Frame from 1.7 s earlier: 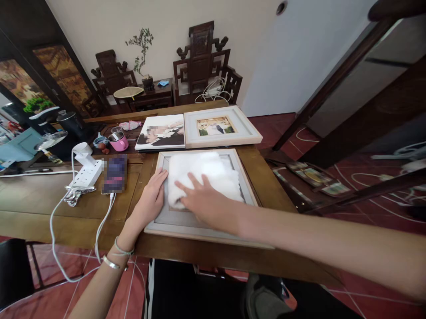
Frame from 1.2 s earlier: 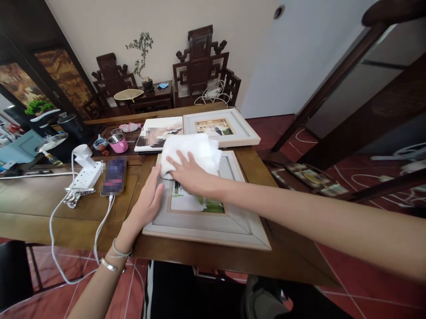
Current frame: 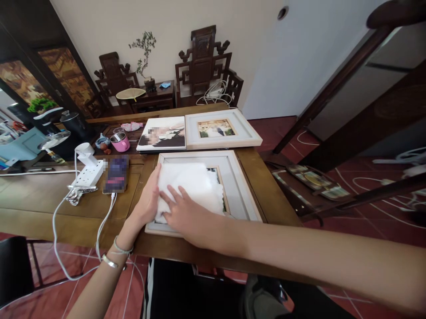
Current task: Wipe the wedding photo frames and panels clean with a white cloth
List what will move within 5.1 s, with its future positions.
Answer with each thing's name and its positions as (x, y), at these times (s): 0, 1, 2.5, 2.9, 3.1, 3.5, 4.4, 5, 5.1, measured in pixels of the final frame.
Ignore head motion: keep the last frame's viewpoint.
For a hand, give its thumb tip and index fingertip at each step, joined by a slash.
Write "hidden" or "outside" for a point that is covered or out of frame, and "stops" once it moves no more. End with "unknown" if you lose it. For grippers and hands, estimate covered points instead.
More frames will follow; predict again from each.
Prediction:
folded white cloth: (189, 191) (189, 151) (245, 163) (261, 198) (253, 156) (242, 167) (248, 176) (248, 183) (240, 163)
left hand: (156, 186)/(161, 164) (172, 190)/(174, 172) (160, 192)/(177, 179) (161, 191)/(176, 179) (161, 190)/(176, 178) (162, 191)/(175, 178) (169, 187)/(176, 175) stops
right hand: (178, 228)/(166, 216) (179, 170)/(173, 169) (244, 181)/(225, 178) (270, 217)/(237, 220) (249, 174)/(228, 173) (244, 189)/(226, 184) (244, 199)/(226, 193) (239, 206)/(221, 199) (235, 183)/(218, 177)

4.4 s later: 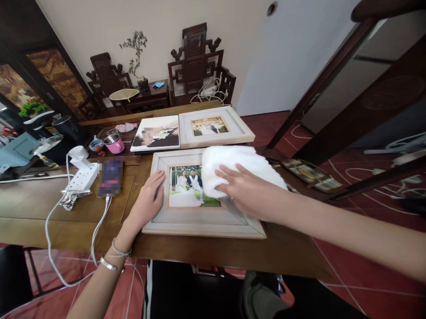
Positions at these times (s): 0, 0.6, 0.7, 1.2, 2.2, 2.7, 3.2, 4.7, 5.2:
folded white cloth: (240, 173) (240, 179) (231, 160) (257, 215) (267, 213) (195, 215) (278, 219) (188, 175) (188, 184)
left hand: (162, 187)/(169, 175) (164, 188)/(170, 175) (164, 188)/(170, 175) (163, 187)/(169, 175) (163, 187)/(168, 175) (160, 187)/(169, 176) (160, 188)/(170, 177) (158, 184)/(161, 168) (157, 183)/(160, 167)
right hand: (237, 195)/(219, 191) (232, 203)/(214, 197) (228, 180)/(211, 175) (256, 274)/(220, 243) (262, 258)/(233, 244) (174, 250)/(169, 243) (253, 244)/(251, 251) (172, 199)/(166, 196) (173, 213)/(166, 209)

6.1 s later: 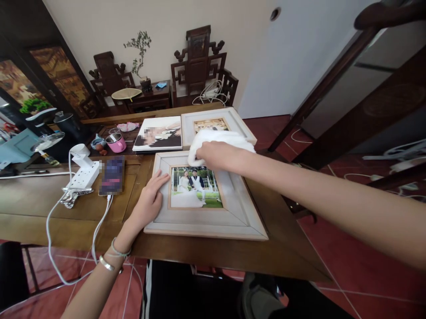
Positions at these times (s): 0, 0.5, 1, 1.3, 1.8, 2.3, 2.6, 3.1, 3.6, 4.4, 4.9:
folded white cloth: (220, 147) (177, 149) (231, 144) (251, 152) (220, 151) (252, 192) (230, 144) (245, 210) (225, 155) (229, 212) (215, 157)
right hand: (209, 158)/(201, 162) (175, 163)/(168, 166) (221, 156)/(217, 164) (233, 166)/(230, 172) (214, 165)/(205, 170) (252, 197)/(241, 207) (223, 165)/(212, 166) (256, 267)/(221, 246) (229, 177)/(203, 170) (230, 258)/(197, 236) (215, 182)/(196, 178)

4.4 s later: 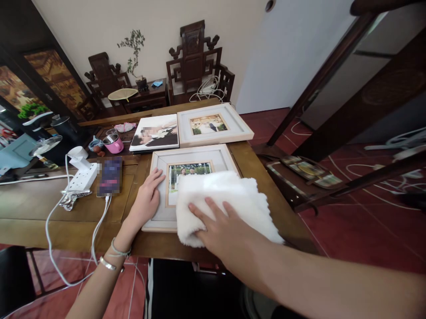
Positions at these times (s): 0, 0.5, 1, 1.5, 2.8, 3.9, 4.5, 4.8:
folded white cloth: (225, 208) (211, 154) (213, 211) (203, 159) (208, 184) (206, 198) (202, 158) (201, 178)
right hand: (227, 254)/(194, 233) (211, 179)/(192, 176) (226, 247)/(189, 239) (208, 182)/(186, 179) (214, 218)/(187, 212) (208, 238)/(183, 224) (203, 182)/(185, 178) (198, 204)/(181, 200)

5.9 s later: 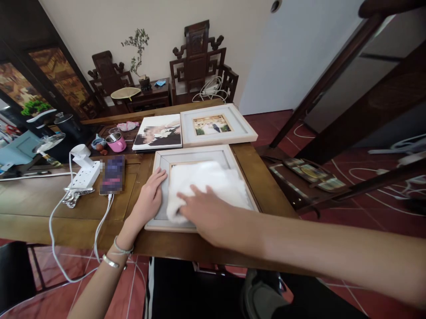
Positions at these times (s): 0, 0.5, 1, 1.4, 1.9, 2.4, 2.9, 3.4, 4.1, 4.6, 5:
folded white cloth: (208, 192) (201, 159) (200, 203) (187, 162) (221, 208) (186, 150) (223, 146) (275, 216) (237, 170) (203, 210) (270, 211)
left hand: (160, 186)/(170, 175) (161, 184)/(169, 173) (161, 181)/(165, 170) (160, 181)/(164, 165) (165, 185)/(167, 171) (167, 188)/(175, 180) stops
right hand: (202, 224)/(183, 219) (201, 183)/(183, 178) (203, 232)/(183, 236) (183, 187)/(169, 182) (228, 262)/(194, 241) (187, 167)/(171, 169) (222, 158)/(212, 166) (249, 250)/(236, 249) (227, 194)/(210, 189) (183, 244)/(177, 237) (231, 243)/(226, 248)

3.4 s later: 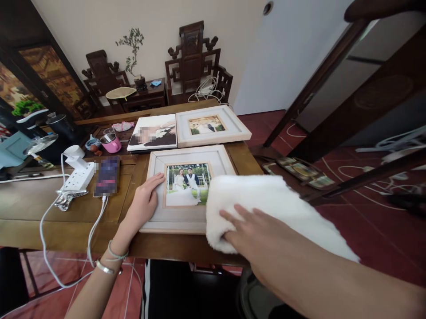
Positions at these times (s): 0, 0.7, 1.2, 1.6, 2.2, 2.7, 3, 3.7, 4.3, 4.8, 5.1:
folded white cloth: (266, 215) (230, 170) (197, 211) (261, 210) (183, 219) (182, 178) (184, 148) (195, 197) (197, 167) (202, 188) (199, 149)
left hand: (154, 192)/(168, 179) (154, 190)/(168, 178) (154, 190)/(167, 177) (154, 190)/(168, 178) (149, 181)/(158, 171) (154, 181)/(153, 167) (157, 183)/(157, 166) (157, 184)/(160, 170) (161, 186)/(164, 175) stops
right hand: (242, 249)/(229, 249) (221, 194)/(204, 190) (176, 245)/(171, 238) (224, 243)/(219, 248) (160, 254)/(159, 245) (175, 200)/(170, 203) (180, 166)/(169, 166) (194, 230)/(175, 224) (197, 194)/(180, 193) (205, 220)/(183, 216) (201, 169)/(186, 172)

